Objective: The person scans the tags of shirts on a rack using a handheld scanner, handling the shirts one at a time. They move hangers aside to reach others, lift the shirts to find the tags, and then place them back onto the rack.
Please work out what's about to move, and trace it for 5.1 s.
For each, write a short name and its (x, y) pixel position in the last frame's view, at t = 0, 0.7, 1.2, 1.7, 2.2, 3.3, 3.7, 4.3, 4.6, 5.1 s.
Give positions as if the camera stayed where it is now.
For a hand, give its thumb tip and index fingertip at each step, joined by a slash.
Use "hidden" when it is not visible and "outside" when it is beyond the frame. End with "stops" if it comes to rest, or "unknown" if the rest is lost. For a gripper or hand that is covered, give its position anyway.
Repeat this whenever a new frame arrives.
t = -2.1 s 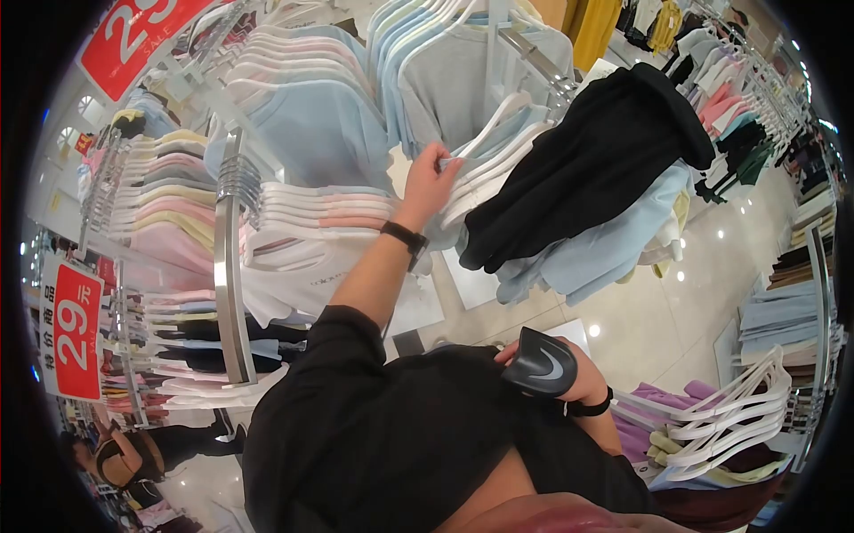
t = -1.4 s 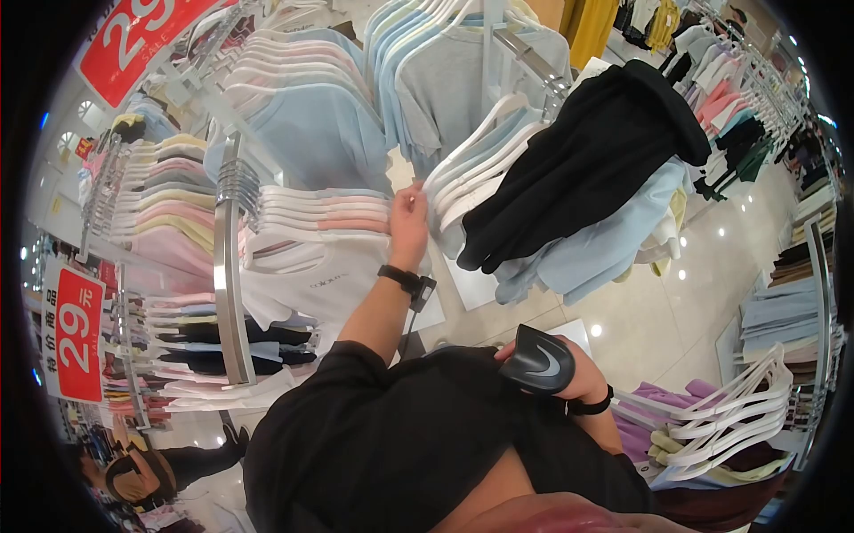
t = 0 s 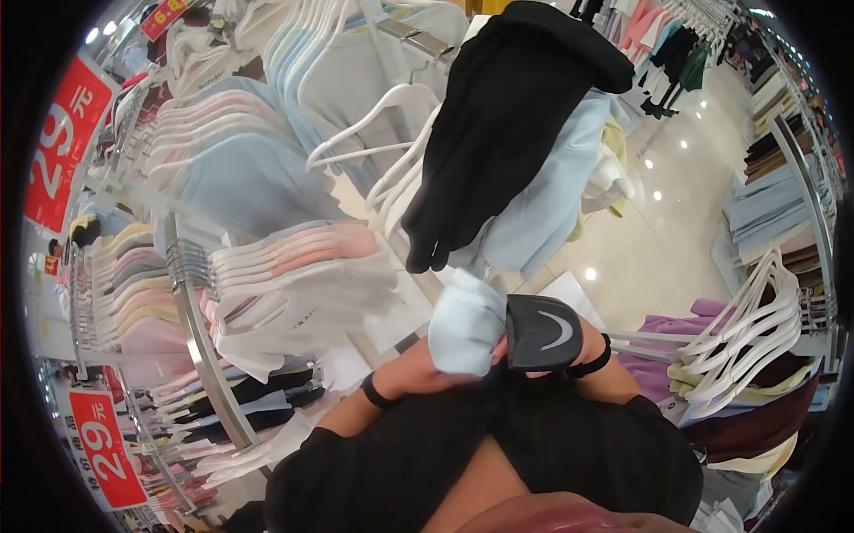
black handheld barcode scanner: (542, 333) (587, 345) (580, 330) (586, 320) (597, 317) (584, 317) (581, 329) (589, 348) (594, 348) (596, 343)
light blue shirt: (467, 322) (473, 126) (477, 151) (477, 160) (470, 131) (490, 128) (467, 136) (460, 118) stops
left hand: (472, 378)/(488, 341) outside (566, 14)/outside (576, 57)/(579, 13) (610, 64)/(554, 28) (565, 123)/(565, 46) (562, 101)/(573, 52) (579, 106)/(584, 70) (586, 116)/(590, 65) (584, 123)/(571, 47)
right hand: (523, 376)/(499, 341) (568, 389)/(531, 345) (564, 378)/(532, 336) (569, 365)/(541, 327) (577, 358)/(554, 319) (569, 359)/(544, 318) (565, 372)/(542, 331) (572, 387)/(550, 353) (577, 387)/(556, 353) (580, 382)/(559, 350)

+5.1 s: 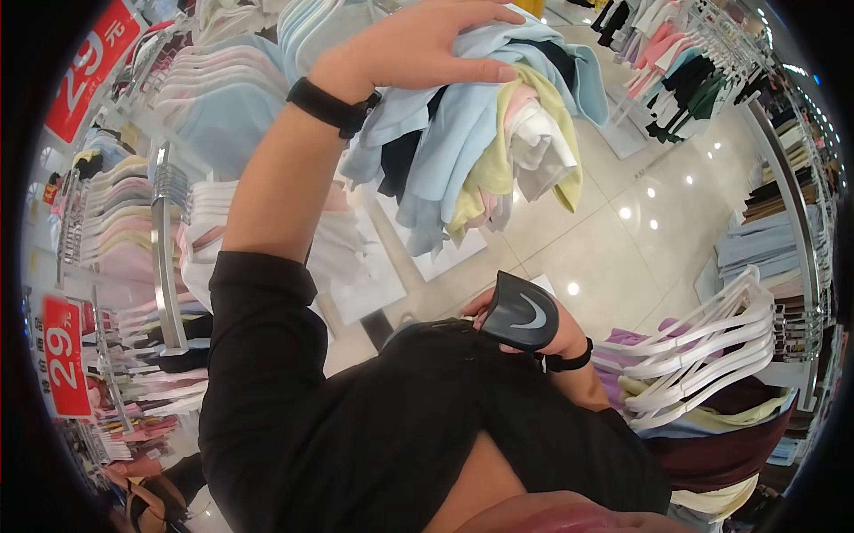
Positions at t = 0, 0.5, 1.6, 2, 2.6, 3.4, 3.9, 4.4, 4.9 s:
black handheld barcode scanner: (520, 313) (536, 309) (270, 364) (250, 368) (277, 294) (290, 231) (289, 242) (303, 288) (333, 310)
white T-shirt with black lettering: (331, 251) (331, 251) (331, 251) (331, 251) (331, 251) (331, 251) (253, 282) (269, 266) (269, 266)
white plastic hanger: hidden hidden (198, 236) (198, 236) (198, 236) (198, 236) (212, 237) (221, 218) (221, 218)
left hand: (505, 74)/(509, 14) (386, 206)/(382, 197) (291, 395)/(291, 373) (278, 391)/(275, 370) (282, 336)/(277, 313) (203, 277)/(181, 261) (201, 285)/(183, 271) (246, 343)/(239, 327) (273, 377)/(271, 369)
right hand: (497, 351)/(479, 312) (512, 345)/(503, 309) (282, 393)/(270, 367) (269, 391)/(250, 370) (285, 319)/(279, 294) (288, 256)/(283, 217) (286, 272)/(285, 236) (309, 312)/(313, 298) (339, 337)/(341, 312)

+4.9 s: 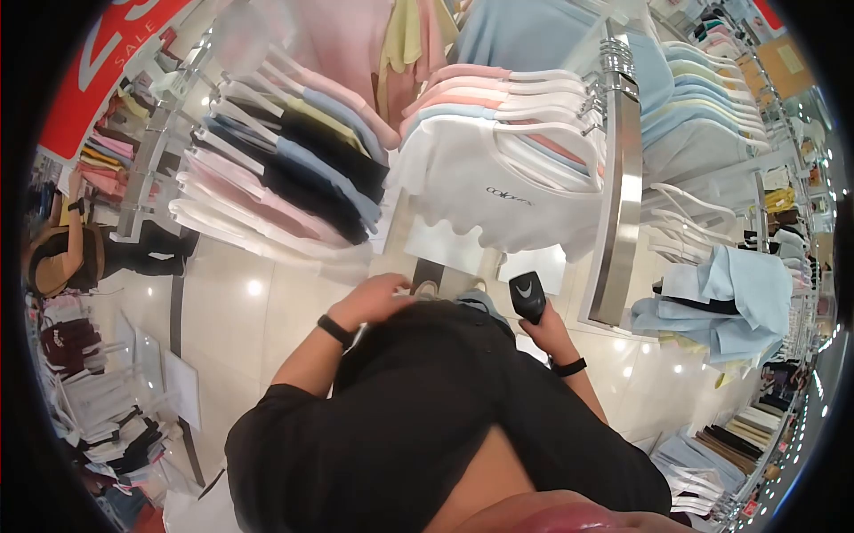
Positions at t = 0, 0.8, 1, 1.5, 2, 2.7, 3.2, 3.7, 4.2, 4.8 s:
black handheld barcode scanner: (528, 296) (509, 287) (503, 285) (489, 279) (564, 278) (560, 280) (507, 264) (442, 288) (392, 260) (382, 253)
white T-shirt with black lettering: (496, 197) (496, 197) (496, 197) (496, 197) (496, 197) (512, 213) (500, 197) stops
left hand: (409, 302)/(406, 287) (345, 355)/(342, 357) (345, 316)/(344, 322) (430, 294)/(424, 291) (494, 146)/(492, 119) (484, 162)/(482, 147) (476, 335)/(487, 292) (432, 341)/(417, 306) (70, 173)/(57, 167) (74, 152)/(82, 142)
right hand: (518, 325)/(529, 302) (518, 363)/(525, 365) (530, 343)/(539, 339) (496, 303)/(503, 282) (546, 291)/(555, 284) (537, 297)/(547, 287) (490, 294)/(509, 255) (438, 327)/(451, 273) (371, 302)/(381, 260) (355, 289)/(366, 258)

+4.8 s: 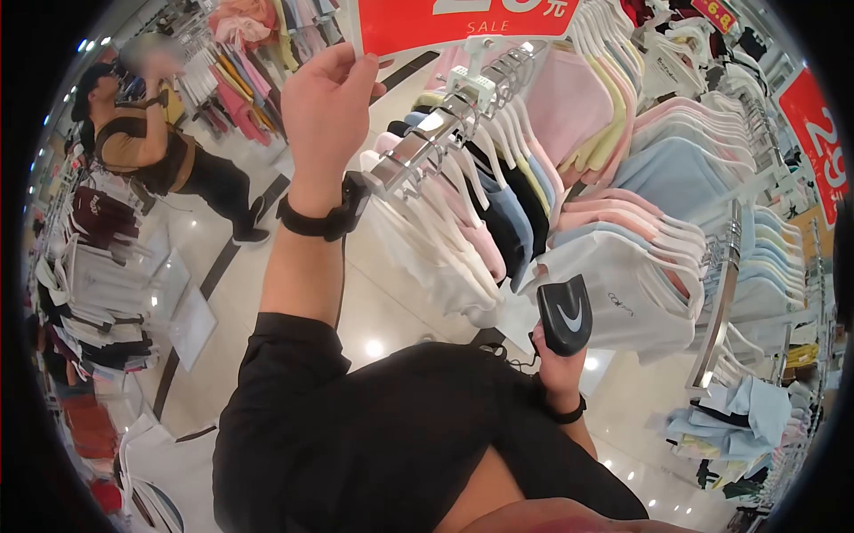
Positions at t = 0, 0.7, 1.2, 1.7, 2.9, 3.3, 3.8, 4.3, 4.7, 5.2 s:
black handheld barcode scanner: (564, 314) (570, 315) (571, 316) (574, 316) (569, 322) (560, 339) (585, 344) (655, 380) (673, 378) (682, 340)
left hand: (372, 55)/(374, 54) (375, 48)/(380, 47) (363, 53)/(373, 54) (370, 50)/(378, 49) (308, 80)/(322, 82) (371, 188)/(371, 164) (392, 260)/(392, 261) (609, 339)/(614, 332) (646, 279)/(665, 257) (647, 264)/(654, 257)
right hand: (531, 334)/(547, 313) (539, 333)/(554, 314) (540, 334)/(555, 316) (545, 333)/(559, 318) (542, 336)/(553, 325) (530, 349)/(548, 333) (572, 367)/(583, 343) (643, 391)/(655, 374) (659, 385)/(679, 367) (674, 353)/(690, 334)

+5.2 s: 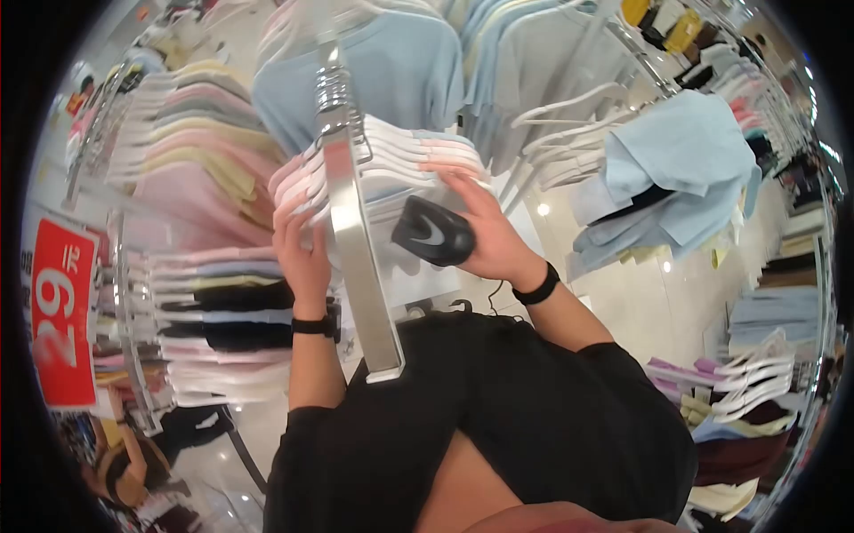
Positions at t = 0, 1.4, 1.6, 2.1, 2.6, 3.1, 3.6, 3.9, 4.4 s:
black handheld barcode scanner: (434, 232) (420, 228) (430, 225) (461, 267) (466, 317) (492, 310) (482, 333) (525, 313) (562, 309)
white T-shirt with black lettering: (387, 240) (384, 249) (390, 249) (410, 282) (457, 273) (470, 252) (449, 263) (496, 262) (523, 251)
left hand: (320, 224)/(313, 213) (291, 265)/(299, 254) (305, 267)/(316, 254) (382, 272)/(389, 276) (433, 277)/(441, 266) (452, 324)/(457, 295) (463, 296)/(466, 275) (347, 261)/(332, 225) (343, 204)/(334, 118)
right hand: (444, 252)/(435, 215) (416, 246)/(410, 212) (420, 246)/(413, 211) (450, 290)/(445, 236) (471, 340)/(453, 301) (486, 343)/(464, 295) (478, 345)/(463, 305) (514, 335)/(511, 295) (536, 336)/(542, 295)

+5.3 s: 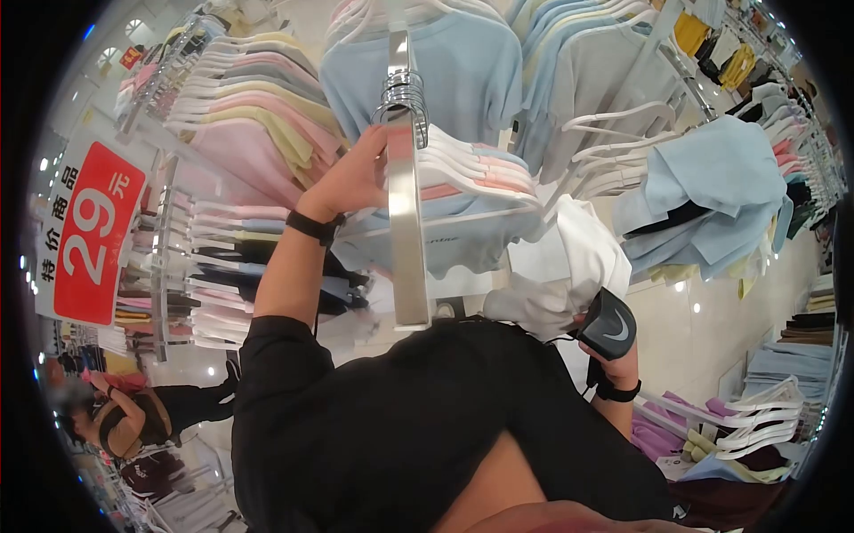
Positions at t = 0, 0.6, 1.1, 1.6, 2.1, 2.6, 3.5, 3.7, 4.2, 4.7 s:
black handheld barcode scanner: (607, 325) (625, 331) (620, 271) (582, 119) (376, 6) (402, 39) (542, 248) (548, 249) (563, 258) (590, 259)
white T-shirt with black lettering: (567, 270) (598, 266) (617, 221) (566, 100) (421, 71) (383, 96) (438, 123) stops
white plastic hanger: (434, 187) (429, 212) (429, 246) (439, 256) (431, 257) (431, 252) (431, 252) (431, 252) (438, 263) (440, 282)
bunch of pink and blue shirts on hangers: (440, 169) (434, 200) (441, 230) (451, 241) (445, 234) (430, 232) stops
left hand: (406, 194)/(405, 136) (398, 243)/(405, 165) (392, 265)/(409, 185) (381, 270)/(396, 204) (386, 266)/(401, 184) (399, 260)/(399, 179) (376, 274)/(377, 241) (367, 275)/(370, 246) (336, 273)/(339, 261) (361, 293)/(356, 262)
right hand: (576, 346)/(588, 308) (597, 345)/(610, 313) (596, 288)/(622, 250) (554, 158)/(578, 114) (380, 44)/outside (416, 86)/(413, 48) (539, 271)/(540, 241) (538, 273)/(539, 249) (544, 275)/(551, 258) (563, 274)/(567, 258)

